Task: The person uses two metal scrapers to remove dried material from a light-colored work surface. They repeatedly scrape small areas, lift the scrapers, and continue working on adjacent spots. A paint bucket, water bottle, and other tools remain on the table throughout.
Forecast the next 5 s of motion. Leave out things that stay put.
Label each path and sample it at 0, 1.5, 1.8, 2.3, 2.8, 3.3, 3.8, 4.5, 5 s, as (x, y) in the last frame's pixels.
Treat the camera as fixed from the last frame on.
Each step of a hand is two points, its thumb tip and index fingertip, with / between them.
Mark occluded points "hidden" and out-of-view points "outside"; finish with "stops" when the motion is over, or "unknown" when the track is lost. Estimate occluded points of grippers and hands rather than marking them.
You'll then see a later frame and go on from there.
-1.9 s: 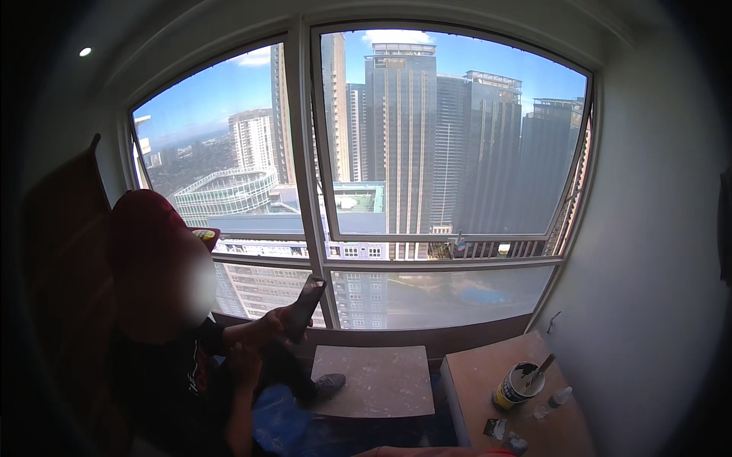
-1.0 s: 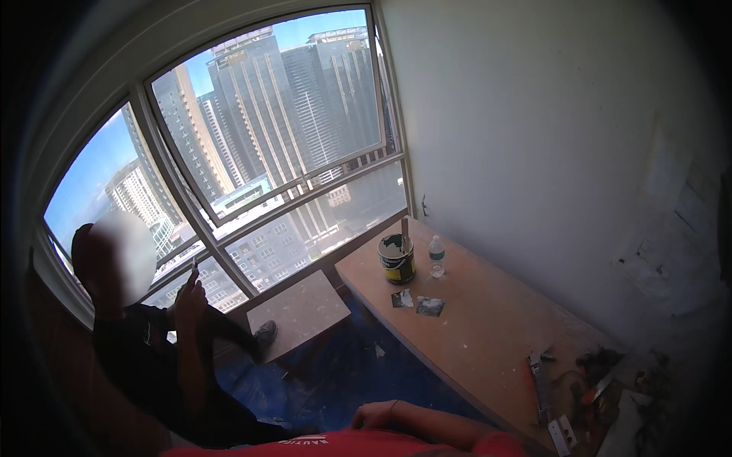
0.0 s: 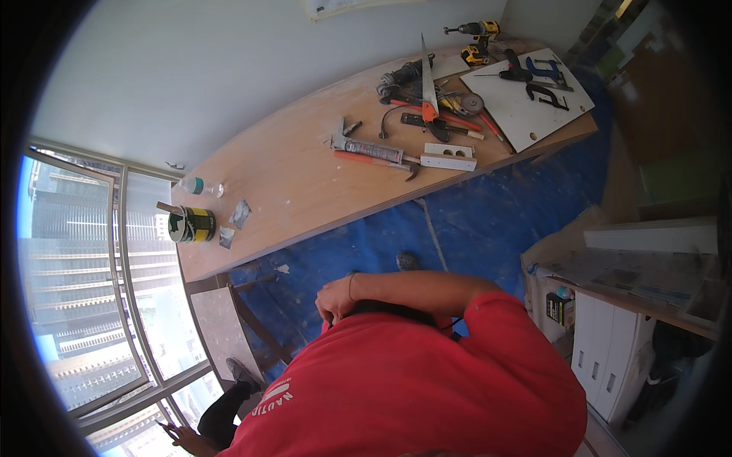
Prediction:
left hand: (201, 385)/(201, 383) (348, 295)/(345, 289) (379, 288)/(379, 283) (346, 288)/(350, 289) (258, 267)/(257, 266) (244, 246)/(227, 239) (230, 252)/(225, 248) (242, 236)/(238, 226) (237, 231)/(234, 221)
right hand: (336, 331)/(332, 323) (455, 317)/(453, 311) (467, 322)/(466, 317) (463, 315)/(463, 312) (311, 229)/(318, 225) (263, 223)/(269, 205) (253, 235)/(252, 219) (258, 237)/(251, 224) unknown

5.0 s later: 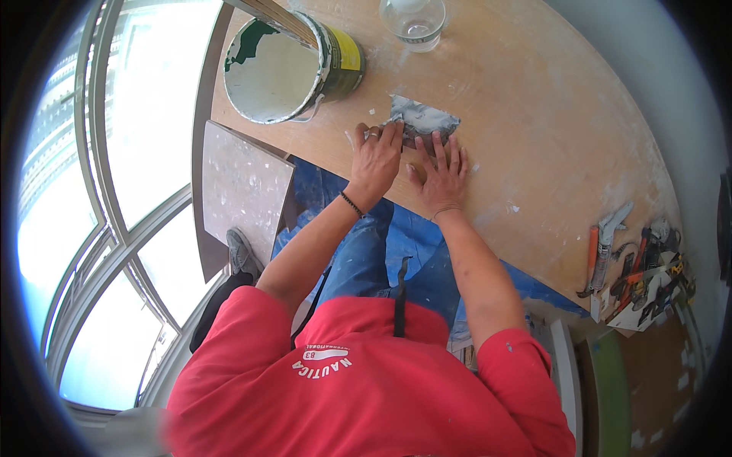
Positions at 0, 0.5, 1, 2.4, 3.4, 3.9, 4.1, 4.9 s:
smaller metal scraper blade: (385, 130) (388, 126) (397, 99) (411, 129) (403, 136) (402, 115) (388, 123) (407, 143)
left hand: (393, 137)/(397, 111) (394, 141)/(401, 118) (393, 127)/(400, 103) (416, 134)/(423, 108) (405, 140)/(415, 118) (404, 124)/(415, 100) (387, 133)/(398, 115) (405, 157)/(416, 136)

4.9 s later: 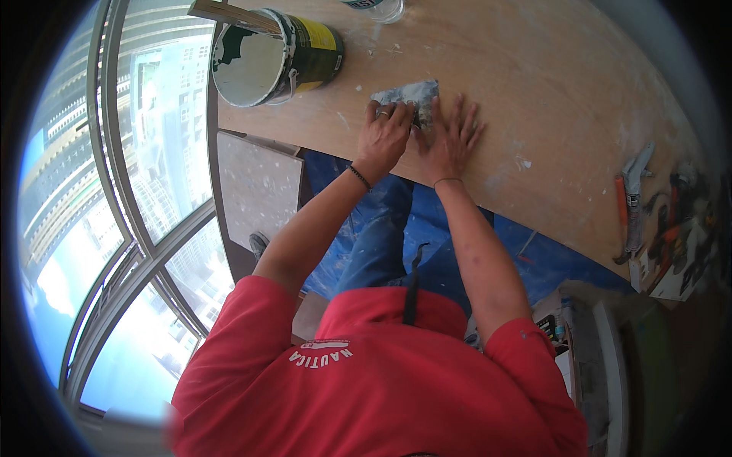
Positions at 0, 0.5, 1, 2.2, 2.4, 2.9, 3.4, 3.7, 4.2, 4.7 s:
smaller metal scraper blade: (395, 110) (361, 118) (423, 139) (501, 139) (553, 184) (582, 246) (565, 254) (556, 281) (523, 299) (512, 229)
wider metal scraper blade: (408, 102) (405, 108) (401, 108) (371, 83) (476, 116) (520, 206) (350, 109) (498, 131) (338, 108) (424, 165)
left hand: (402, 129)/(408, 106) (373, 125)/(375, 108) (414, 164)/(412, 142) (372, 107)/(369, 85) (448, 133)/(453, 112) (501, 214)/(511, 197) (347, 99)/(343, 98) (495, 134)/(486, 125) (339, 102)/(340, 95) (424, 162)/(420, 148)

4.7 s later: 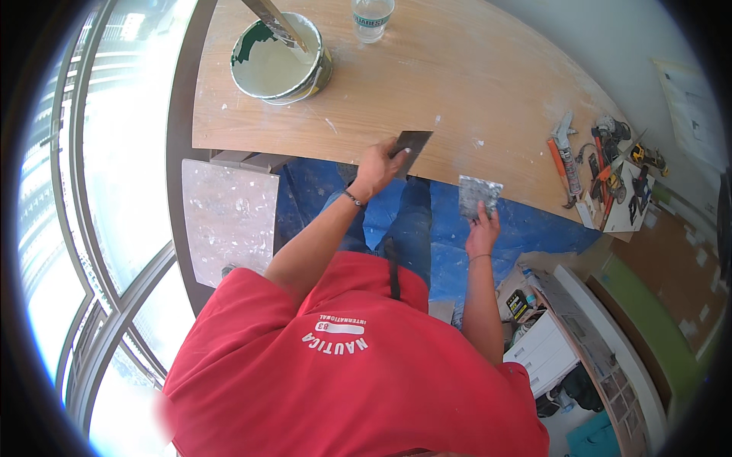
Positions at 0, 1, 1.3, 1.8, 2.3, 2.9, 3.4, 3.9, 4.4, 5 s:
smaller metal scraper blade: (479, 198) (354, 130) (351, 126) (351, 113) (350, 131) stops
wider metal scraper blade: (409, 152) (347, 154) (349, 149) (338, 131) (349, 155) (341, 153) (349, 153) (346, 139) (355, 147) (346, 143)
left hand: (406, 152)/(398, 143) (360, 152)/(353, 130) (362, 137)/(354, 119) (359, 132)/(351, 113) (353, 154)/(345, 137) (348, 160)/(337, 143) (357, 156)/(348, 137) (366, 144)/(359, 126) (366, 146)/(361, 127) (361, 135)/(353, 119)
right hand: (481, 203)/(483, 199) (376, 156)/(369, 135) (379, 161)/(368, 138) stops

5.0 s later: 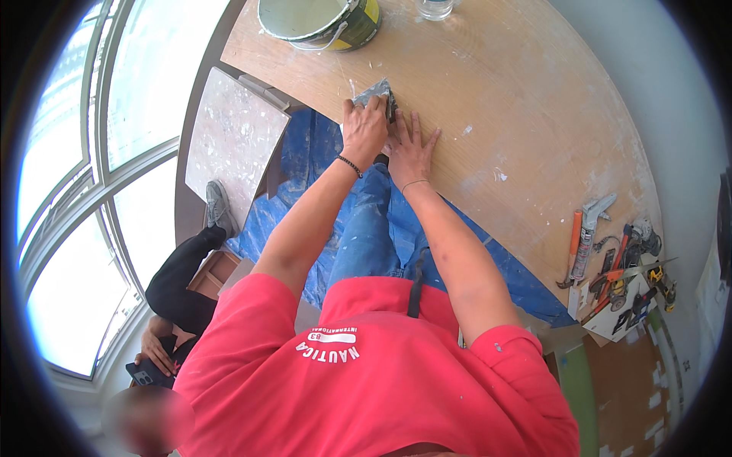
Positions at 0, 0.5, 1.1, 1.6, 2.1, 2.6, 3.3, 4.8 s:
smaller metal scraper blade: (379, 97) (385, 100) (379, 105) (394, 133) (397, 109) (372, 110) stops
wider metal scraper blade: (361, 112) (352, 102) (353, 99) (363, 92) (279, 137) (346, 130) (342, 132) (350, 130)
left hand: (382, 110)/(382, 92) (371, 108)/(377, 86) (355, 110)/(361, 92) (358, 99)/(377, 91) (271, 156)/(275, 138) (346, 143)/(349, 115) (350, 138)/(354, 120) (356, 133)/(364, 115)
right hand: (391, 146)/(389, 121) (390, 147)/(386, 121) (389, 146)/(387, 121) (390, 170)/(397, 144) (391, 130)/(397, 116) (385, 128)/(402, 119) (371, 151)/(362, 132) (380, 158)/(371, 129)

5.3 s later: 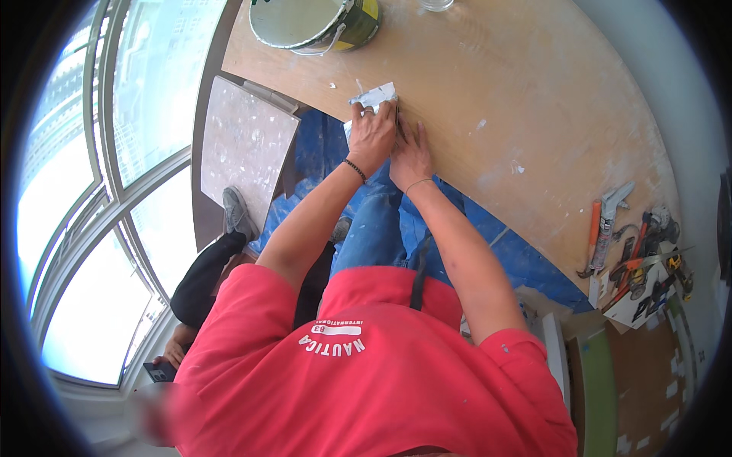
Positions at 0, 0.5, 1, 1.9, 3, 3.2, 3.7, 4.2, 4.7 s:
left hand: (384, 123)/(390, 101) (382, 117)/(384, 95) (382, 116)/(383, 97) (379, 118)/(379, 101) (383, 112)/(386, 94) (380, 125)/(383, 106) (380, 127)/(383, 110) (377, 124)/(375, 109) (373, 131)/(373, 113)

